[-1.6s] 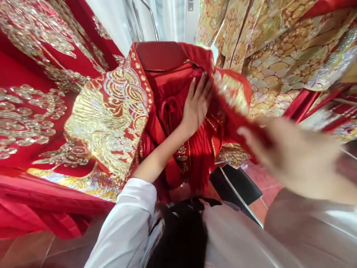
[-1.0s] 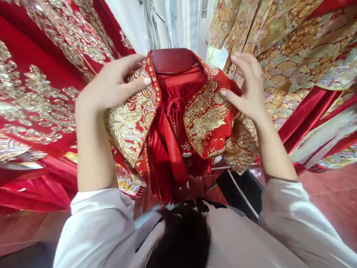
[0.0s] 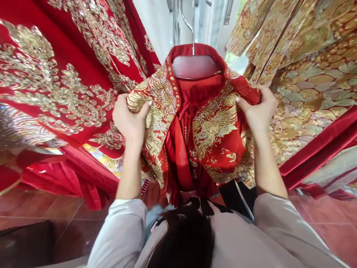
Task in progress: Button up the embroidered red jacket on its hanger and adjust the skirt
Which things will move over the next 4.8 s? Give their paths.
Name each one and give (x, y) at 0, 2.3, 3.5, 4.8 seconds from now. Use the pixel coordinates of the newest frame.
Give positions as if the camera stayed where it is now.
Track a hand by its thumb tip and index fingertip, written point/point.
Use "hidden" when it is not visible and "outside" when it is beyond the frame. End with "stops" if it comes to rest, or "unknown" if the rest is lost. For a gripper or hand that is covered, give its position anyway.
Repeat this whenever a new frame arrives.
red jacket with gold embroidery: (195, 127) (198, 130) (190, 119) (190, 120)
left hand: (147, 105)/(131, 99) (123, 165)/(128, 158) (139, 160)/(141, 157) unknown
right hand: (237, 100)/(249, 88) (147, 132)/(141, 130) (169, 168)/(170, 162) (200, 155)/(212, 148)

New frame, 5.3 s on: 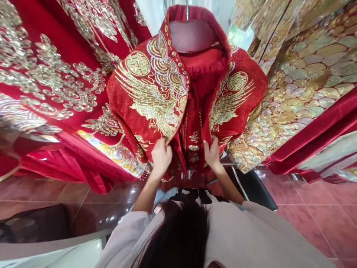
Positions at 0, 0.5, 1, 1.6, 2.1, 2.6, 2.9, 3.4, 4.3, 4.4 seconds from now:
red jacket with gold embroidery: (184, 108) (190, 110) (189, 107) (186, 102) (190, 108) (190, 108) (200, 112) (193, 104) (193, 108) (194, 111)
left hand: (170, 147)/(172, 144) (185, 137)/(185, 136) (157, 84)/(150, 74) (150, 14)/(140, 56) (156, 43)/(137, 63) (151, 72)/(143, 72) (152, 78)/(129, 73) (180, 145)/(168, 138) (179, 162)/(181, 166) (173, 166)/(175, 169)
right hand: (205, 144)/(206, 139) (187, 128)/(189, 116) (227, 92)/(242, 60) (221, 4)/(234, 35) (245, 53)/(241, 73) unknown

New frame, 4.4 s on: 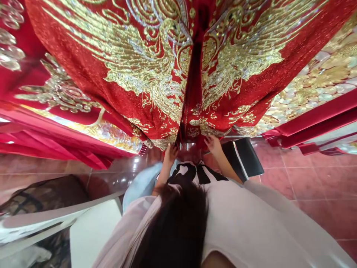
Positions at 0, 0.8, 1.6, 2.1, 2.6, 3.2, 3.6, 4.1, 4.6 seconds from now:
red jacket with gold embroidery: (192, 74) (192, 83) (191, 78) (192, 78) (192, 76) (191, 77) (190, 77) (188, 81) (191, 79)
right hand: (209, 136)/(210, 136) (196, 141)/(200, 135) (195, 141)/(198, 135) (194, 142)/(198, 136) (194, 142)/(198, 136) (193, 141)/(196, 139) (192, 141)/(194, 141) (189, 143)/(193, 139) (189, 148)/(191, 149)

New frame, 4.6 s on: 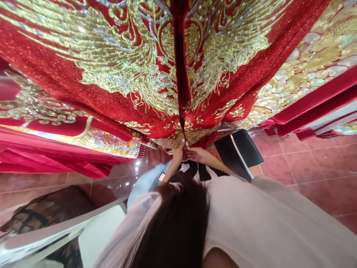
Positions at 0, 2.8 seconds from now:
red jacket with gold embroidery: (181, 74) (179, 63)
left hand: (184, 139)/(181, 136) outside/(8, 40)
right hand: (187, 146)/(189, 148) outside

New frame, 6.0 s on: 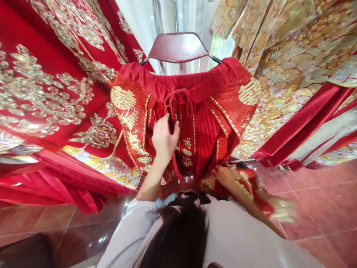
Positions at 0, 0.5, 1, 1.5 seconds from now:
red jacket with gold embroidery: (248, 190) (243, 194) (239, 193) (239, 193)
red pleated skirt: (187, 123) (182, 120) (185, 132) (189, 128)
left hand: (173, 122)/(168, 116) (177, 161)/(175, 162) (185, 115)/(187, 101) (190, 144)/(188, 135)
right hand: (219, 170)/(218, 173) (209, 166)/(208, 161) (194, 106)/(186, 94) (188, 149)/(193, 149)

